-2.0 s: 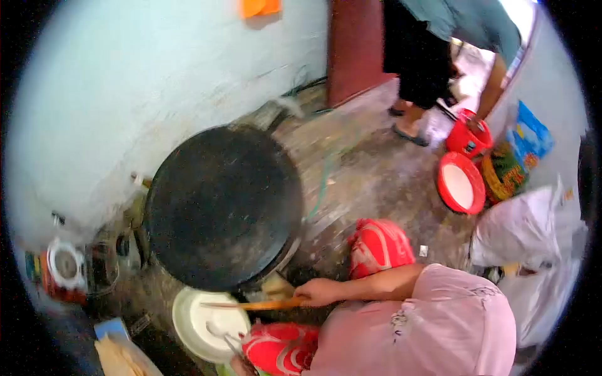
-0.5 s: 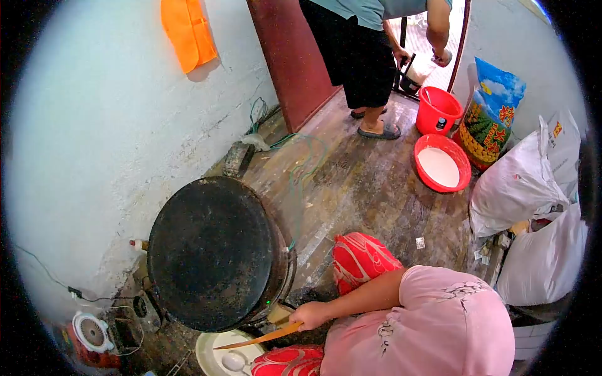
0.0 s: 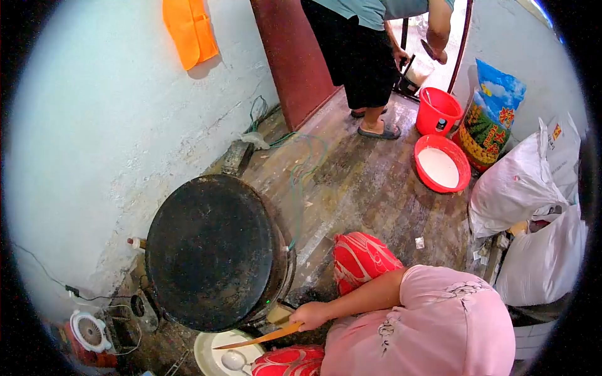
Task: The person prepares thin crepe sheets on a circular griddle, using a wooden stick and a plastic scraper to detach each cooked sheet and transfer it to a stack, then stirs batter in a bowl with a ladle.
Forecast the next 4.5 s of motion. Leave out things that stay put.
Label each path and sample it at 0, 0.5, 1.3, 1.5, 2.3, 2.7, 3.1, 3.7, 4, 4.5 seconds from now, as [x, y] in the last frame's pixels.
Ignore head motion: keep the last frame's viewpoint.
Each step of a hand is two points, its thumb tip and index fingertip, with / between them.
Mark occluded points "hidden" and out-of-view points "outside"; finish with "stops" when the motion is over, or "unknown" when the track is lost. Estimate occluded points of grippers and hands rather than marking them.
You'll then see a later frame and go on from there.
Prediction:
long wooden stick: hidden [265, 338] [260, 332] [260, 333] [256, 332] [251, 332] [241, 330] [249, 327] [242, 322] [245, 313]
metal ladle: hidden [245, 372] [243, 369] [249, 368] [254, 363] outside outside outside outside [241, 375]

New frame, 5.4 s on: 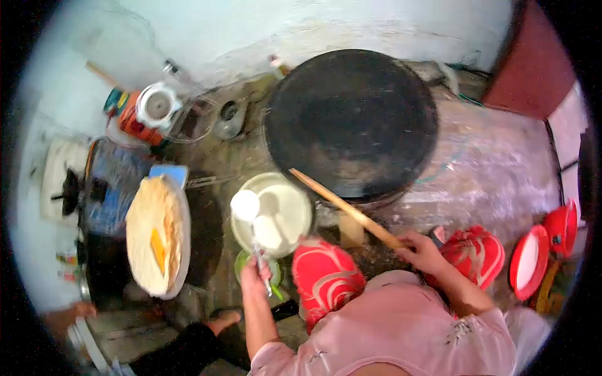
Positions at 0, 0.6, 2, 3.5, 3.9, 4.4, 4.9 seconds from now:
long wooden stick: [350, 210] [343, 209] [330, 203] [336, 193] [336, 202] [335, 200] [327, 205]
metal ladle: [255, 240] [272, 239] [232, 240] [243, 230] [276, 231] [272, 239] [260, 226]
left hand: [254, 255]/[262, 252] [269, 260]/[265, 257] [230, 264]/[241, 259] [252, 257]/[253, 252] [274, 252]/[272, 249] [269, 254]/[268, 255] [264, 243]/[264, 244]
right hand: [398, 251]/[399, 242] [390, 242]/[392, 233] [382, 238]/[382, 228] [388, 228]/[388, 218] [385, 234]/[385, 224] [389, 235]/[390, 224] [376, 237]/[377, 227]

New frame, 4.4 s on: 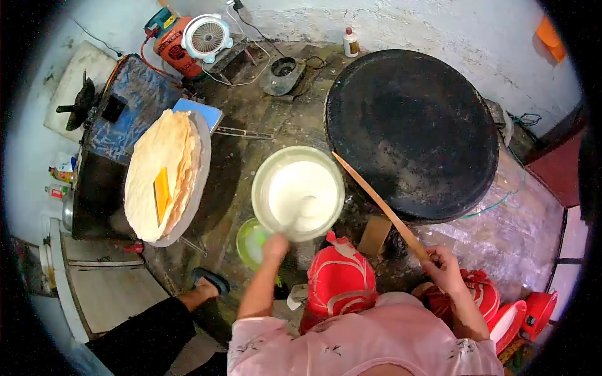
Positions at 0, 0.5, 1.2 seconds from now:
long wooden stick: [384, 208] [374, 211] [366, 212]
metal ladle: [293, 220] [282, 201] [280, 202]
left hand: [286, 236]/[284, 236] [282, 221]/[280, 221] [281, 222]/[279, 222]
right hand: [423, 264]/[427, 253] [411, 262]/[414, 252] [408, 262]/[409, 255]

